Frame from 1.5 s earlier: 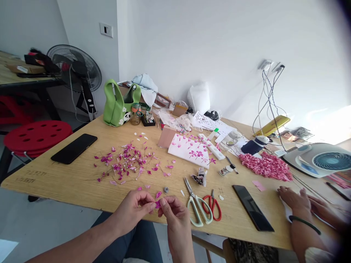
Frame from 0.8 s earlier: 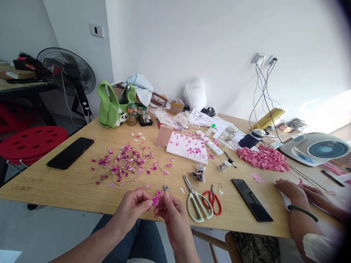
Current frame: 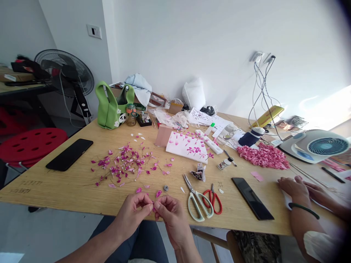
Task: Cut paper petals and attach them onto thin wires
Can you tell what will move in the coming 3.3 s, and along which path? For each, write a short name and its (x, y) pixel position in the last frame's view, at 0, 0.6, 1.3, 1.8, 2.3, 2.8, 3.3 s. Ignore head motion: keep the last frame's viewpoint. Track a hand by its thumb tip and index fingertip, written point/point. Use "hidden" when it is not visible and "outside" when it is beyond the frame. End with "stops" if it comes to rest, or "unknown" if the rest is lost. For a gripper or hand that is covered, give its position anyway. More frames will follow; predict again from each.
magenta paper petal: (154, 205) (154, 214) (156, 213) (155, 212) (165, 208) (144, 196) (144, 196)
left hand: (155, 204)/(151, 212) (152, 210)/(150, 217) (154, 213)/(150, 216) (155, 212)/(150, 217) (154, 205)/(157, 201) (156, 210)/(152, 218) (156, 211)/(152, 213)
right hand: (155, 202)/(155, 207) (154, 208)/(156, 211) (161, 204)/(158, 216) (158, 211)/(156, 215) (165, 209)/(162, 213) (168, 228)/(155, 221) (164, 231)/(153, 220)

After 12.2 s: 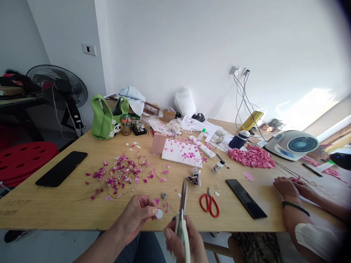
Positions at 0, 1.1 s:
white paper petal: (159, 213) outside
left hand: (159, 210)/(156, 212) outside

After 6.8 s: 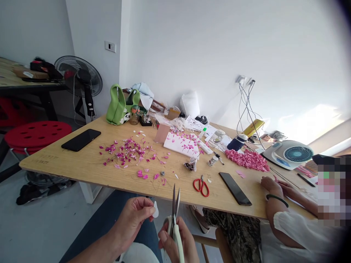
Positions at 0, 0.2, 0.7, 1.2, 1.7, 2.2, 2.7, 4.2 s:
white-handled scissors: (175, 223) (176, 219) (170, 211) (171, 207) (167, 213) (161, 216) (168, 203) (151, 205)
white paper petal: (155, 210) (157, 212) (156, 208) (157, 208) (156, 206) (156, 205) (155, 203) (155, 182)
left hand: (158, 209)/(155, 211) (158, 211)/(155, 214) (157, 208)/(156, 214) (152, 203)/(156, 211) (151, 206)/(159, 195) (152, 218)/(162, 214) (156, 203)/(155, 207) (157, 185)/(154, 186)
right hand: (162, 227)/(166, 231) (160, 219)/(164, 221) (158, 210)/(163, 211) (158, 208)/(164, 209) (161, 222)/(168, 215) (160, 225)/(164, 216) (159, 201)/(165, 204) (146, 209)/(141, 213)

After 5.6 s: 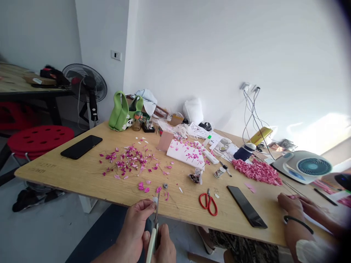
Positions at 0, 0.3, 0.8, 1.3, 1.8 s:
right hand: (144, 231)/(153, 240) (149, 232)/(150, 242) (148, 232)/(139, 241) (151, 231)/(148, 242) (153, 231)/(149, 243)

